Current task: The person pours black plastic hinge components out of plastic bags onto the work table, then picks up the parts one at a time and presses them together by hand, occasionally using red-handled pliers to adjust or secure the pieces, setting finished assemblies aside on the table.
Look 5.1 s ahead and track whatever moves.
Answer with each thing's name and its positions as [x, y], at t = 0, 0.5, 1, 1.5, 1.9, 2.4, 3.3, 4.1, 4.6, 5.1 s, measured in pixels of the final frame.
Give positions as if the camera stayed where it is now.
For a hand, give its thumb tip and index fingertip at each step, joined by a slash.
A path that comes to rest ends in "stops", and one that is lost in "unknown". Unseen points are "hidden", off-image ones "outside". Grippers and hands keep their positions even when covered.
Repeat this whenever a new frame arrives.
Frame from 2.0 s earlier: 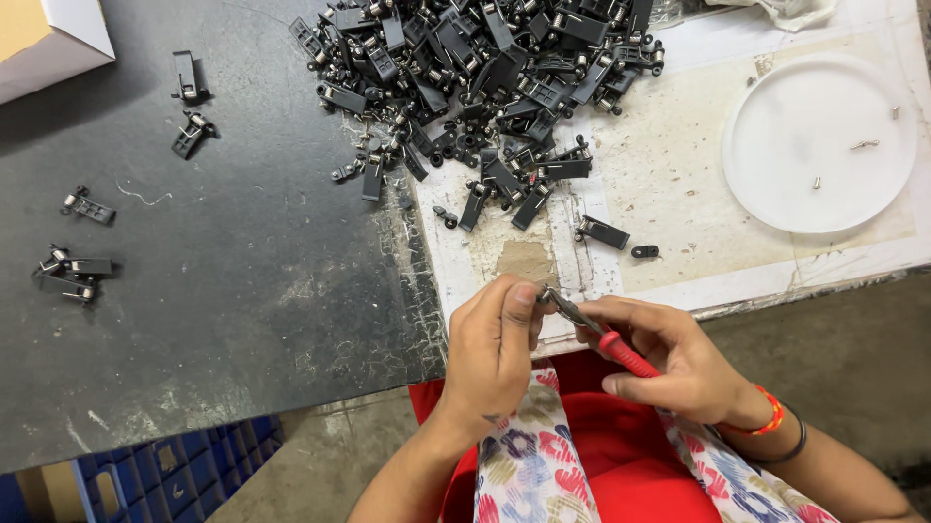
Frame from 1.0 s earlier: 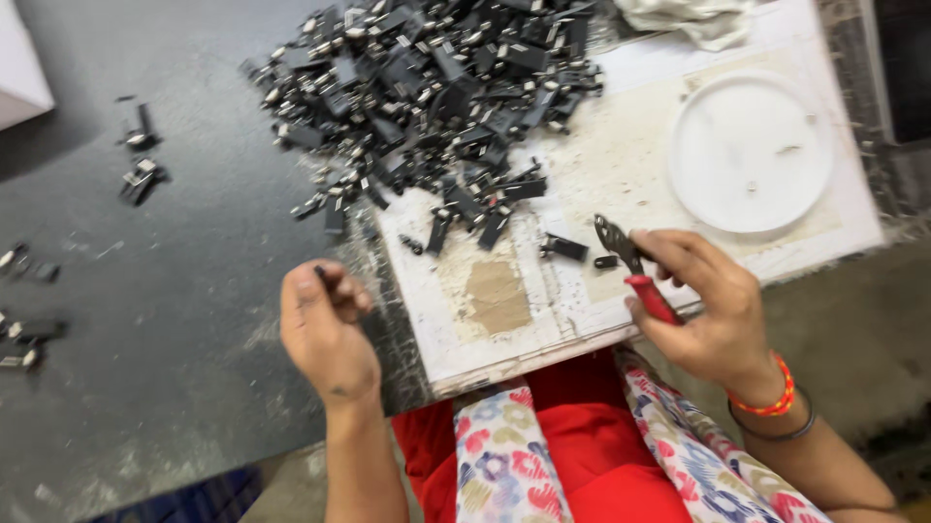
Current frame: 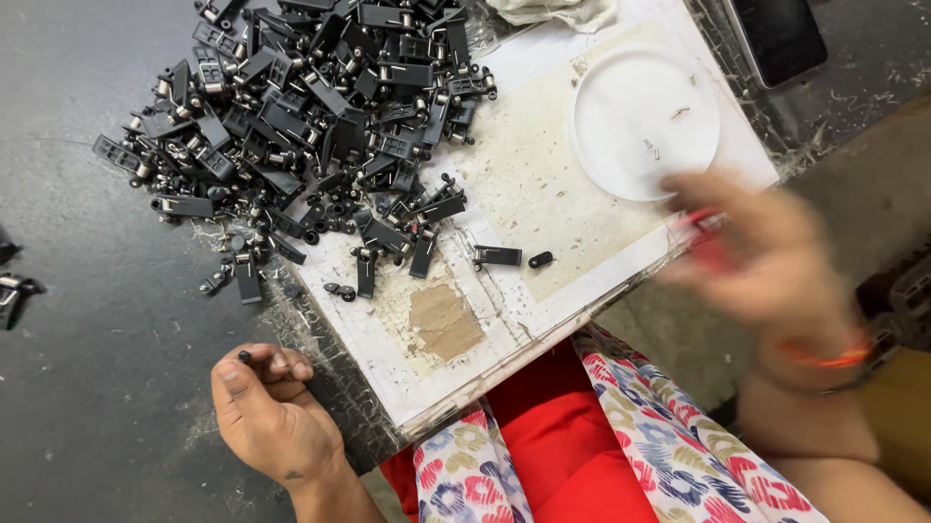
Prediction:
red-handled pliers: [703, 235] [541, 205] [515, 190] stops
black plastic hinge: [365, 272] [365, 272] [365, 272] [365, 272] [365, 272] [356, 267] [444, 347] [468, 396] [318, 331] [327, 301]
black plastic hinge: [423, 254] [423, 254] [423, 254] [423, 254] [423, 254] [423, 254] [423, 254] [423, 254] [423, 254] [417, 227]
small black plastic link: [246, 357] [296, 330] [363, 306] [430, 282] [459, 299] [484, 321] [466, 318] [484, 372] [513, 310] [541, 251]
left hand: [220, 369]/[260, 357] [276, 335]/[296, 322] [355, 295]/[368, 283] [414, 287]/[425, 282] [68, 317]/[76, 303] [369, 261]/[345, 247] [451, 354]/[432, 308] [464, 398]/[454, 382] [351, 321]/[328, 300] [430, 244]/[412, 212]
right hand: [656, 273]/[663, 178] [543, 241]/[552, 174] [491, 238]/[485, 199] [437, 292]/[428, 273] [473, 302]/[467, 291] [495, 321]/[493, 309] [486, 318]/[479, 306] [494, 352]/[492, 365] [537, 263]/[537, 259] [552, 256]/[550, 250]

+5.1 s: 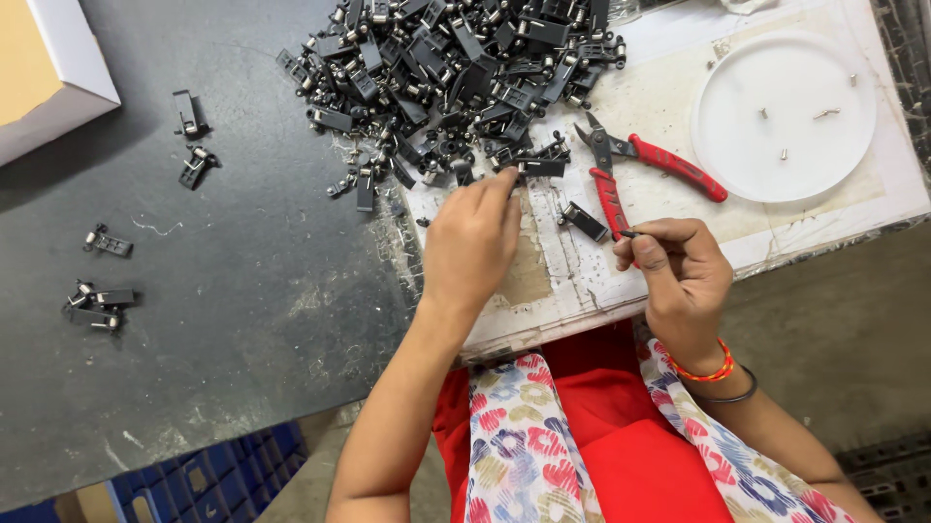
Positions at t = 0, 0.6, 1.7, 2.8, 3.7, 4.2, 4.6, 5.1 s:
black plastic hinge: [423, 224] [439, 191] stops
black plastic hinge: [515, 180] [527, 295] [539, 308] [537, 346] [459, 223] stops
black plastic hinge: [583, 221] [583, 221] [583, 221] [583, 221] [553, 262] [540, 312] [549, 328] [538, 298]
small black plastic link: [628, 234] [574, 280] [565, 301] [561, 344] [625, 264] [566, 305] [567, 323] hidden
left hand: [521, 203]/[512, 169] [523, 309]/[522, 273] [550, 332]/[525, 295] [547, 370]/[522, 324] [565, 277]/[555, 243] [534, 327]/[522, 303] [548, 341]/[537, 322] [532, 309]/[510, 265]
right hand: [638, 240]/[638, 235] [593, 286]/[586, 272] [576, 307]/[578, 295] [566, 343]/[573, 327] [635, 270]/[633, 262] [578, 311]/[580, 304] [583, 325]/[583, 323] [574, 301]/[564, 311]

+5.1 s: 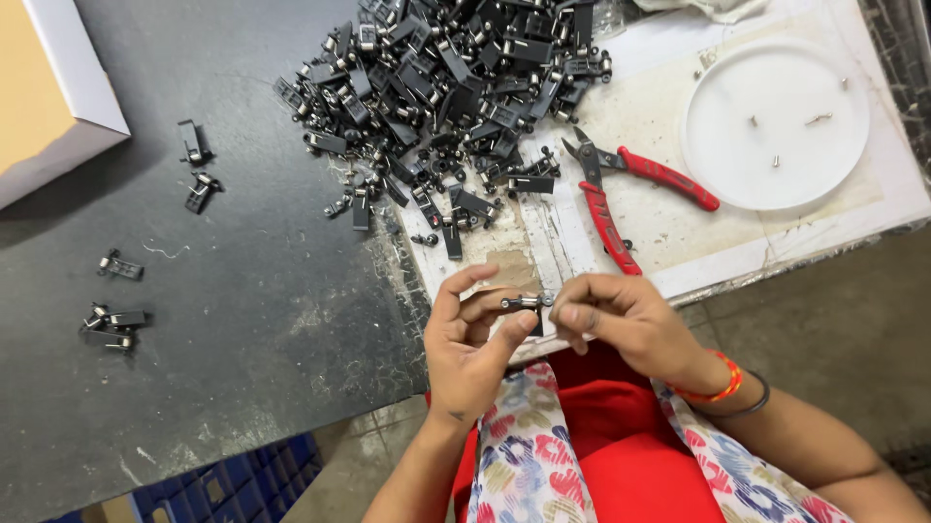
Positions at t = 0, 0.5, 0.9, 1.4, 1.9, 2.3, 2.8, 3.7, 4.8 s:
red-handled pliers: [608, 174] [608, 174] [608, 174] [608, 174] [608, 174] [608, 174] [608, 174] [610, 174] [592, 299]
black plastic hinge: [531, 311] [514, 319] [520, 322] [529, 332] [536, 339] [524, 326] [510, 310] [474, 270] [507, 309]
left hand: [528, 321]/[505, 278] [530, 327]/[527, 301] [538, 342]/[527, 313] [539, 331]/[519, 315] [536, 339]/[524, 325] [529, 322]/[515, 314] [520, 307]/[497, 303] [499, 272]/[494, 255] [533, 311]/[531, 275]
right hand: [571, 312]/[562, 322] [571, 317]/[552, 291] [570, 344]/[549, 322] [560, 326]/[551, 309] [561, 317]/[555, 311] [556, 304]/[555, 300] [543, 291]/[530, 294] [593, 253]/[639, 200] [596, 313]/[568, 261]

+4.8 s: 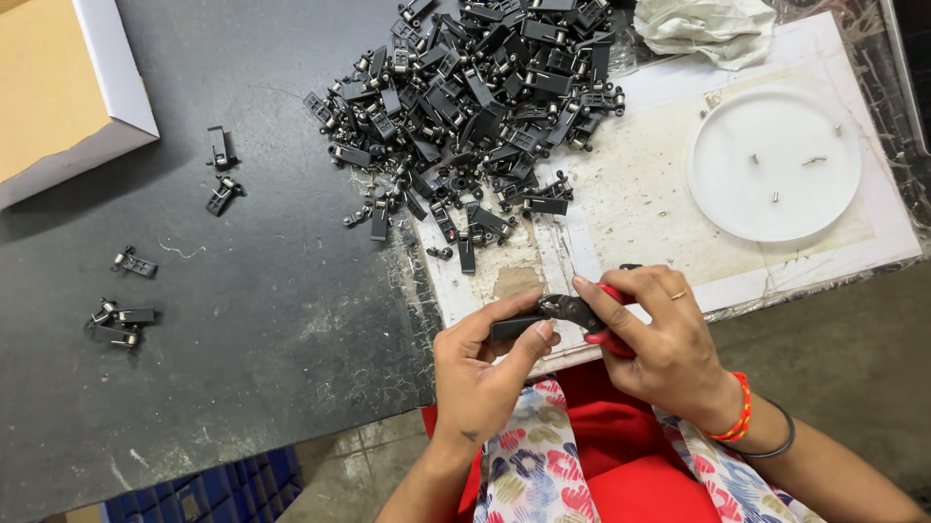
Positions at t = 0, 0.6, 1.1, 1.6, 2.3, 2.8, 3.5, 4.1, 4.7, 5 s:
red-handled pliers: [599, 320] [641, 324] [595, 330] [604, 324] [668, 303] [760, 243] [614, 245] stops
black plastic hinge: [516, 325] [487, 339] [505, 321] [517, 353] [458, 332] [498, 342] [502, 353] [499, 376] [516, 394] [518, 397]
small black plastic link: hidden hidden hidden hidden [471, 301] [501, 309] hidden hidden hidden hidden
left hand: [542, 329]/[540, 294] [506, 299]/[534, 304] [550, 306]/[550, 281] [552, 337]/[547, 325] [461, 311]/[470, 319] [496, 319]/[520, 331] [523, 328]/[545, 331] [483, 325]/[554, 321] [501, 333]/[568, 320] [503, 340]/[564, 319]
right hand: [601, 334]/[577, 281] [618, 335]/[603, 274] [598, 338]/[572, 281] [626, 336]/[588, 290] [666, 334]/[649, 265] [733, 270]/[751, 195] [562, 334]/[552, 319] [549, 370]/[535, 358] [549, 391]/[538, 383] [547, 386]/[533, 381]

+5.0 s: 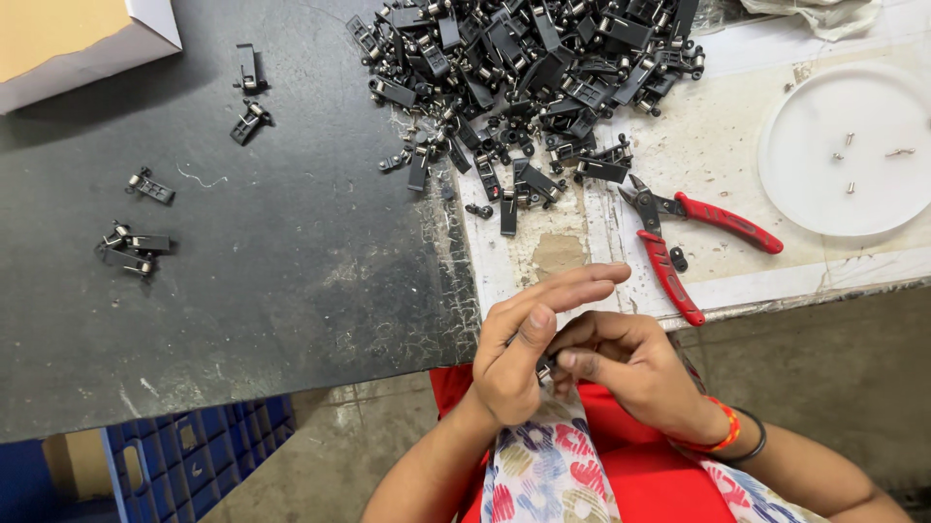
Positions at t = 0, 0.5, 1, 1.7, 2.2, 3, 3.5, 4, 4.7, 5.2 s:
red-handled pliers: [665, 222] [665, 222] [665, 222] [665, 222] [660, 224] [584, 332] [580, 333] [579, 321] [590, 235] [590, 235]
black plastic hinge: [543, 368] [550, 315] [556, 270] [539, 293] [511, 291] [493, 340] [488, 334] [493, 328] [483, 291] [489, 309]
small black plastic link: hidden hidden hidden [577, 286] [540, 269] [535, 287] [532, 300] [540, 293] [550, 284] hidden
left hand: [545, 308]/[608, 293] [533, 299]/[596, 289] [537, 267]/[546, 245] [558, 296]/[564, 271] [540, 281]/[540, 260] [527, 313]/[523, 299] [525, 312]/[521, 300] [522, 302]/[517, 289] [492, 285]/[512, 277] [475, 287]/[524, 287]
right hand: [568, 360]/[554, 353] [562, 338]/[544, 338] [572, 294]/[561, 278] [596, 291]/[583, 283] [642, 270]/[668, 189] [574, 337]/[547, 281] [553, 343]/[541, 274] [579, 321]/[543, 273] [556, 300]/[552, 283] [545, 326]/[529, 311]

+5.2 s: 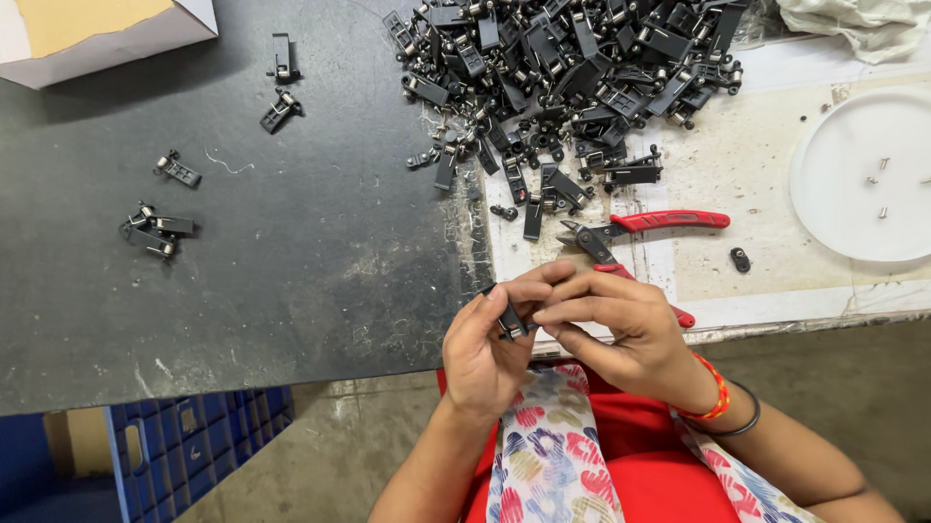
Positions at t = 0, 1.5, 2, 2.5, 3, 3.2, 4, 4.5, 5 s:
black plastic hinge: [505, 312] [516, 312] [538, 354] [539, 304] [537, 347] [541, 381] [520, 371] [555, 388] hidden
small black plastic link: hidden hidden hidden [566, 309] [610, 345] [618, 372] [622, 396] [629, 395] hidden
left hand: [492, 289]/[542, 293] [497, 282]/[554, 281] [516, 321]/[565, 318] [523, 280]/[559, 282] [533, 303]/[553, 342] [534, 327]/[550, 378] [522, 313]/[537, 374] [560, 315]/[569, 388] [493, 232]/[465, 244]
right hand: [560, 333]/[546, 317] [560, 331]/[555, 316] [560, 344]/[549, 333] [583, 314]/[577, 304] [628, 350]/[622, 338] [639, 369]/[633, 354] [646, 391]/[637, 375] [650, 389]/[644, 372] [680, 351]/[679, 335]

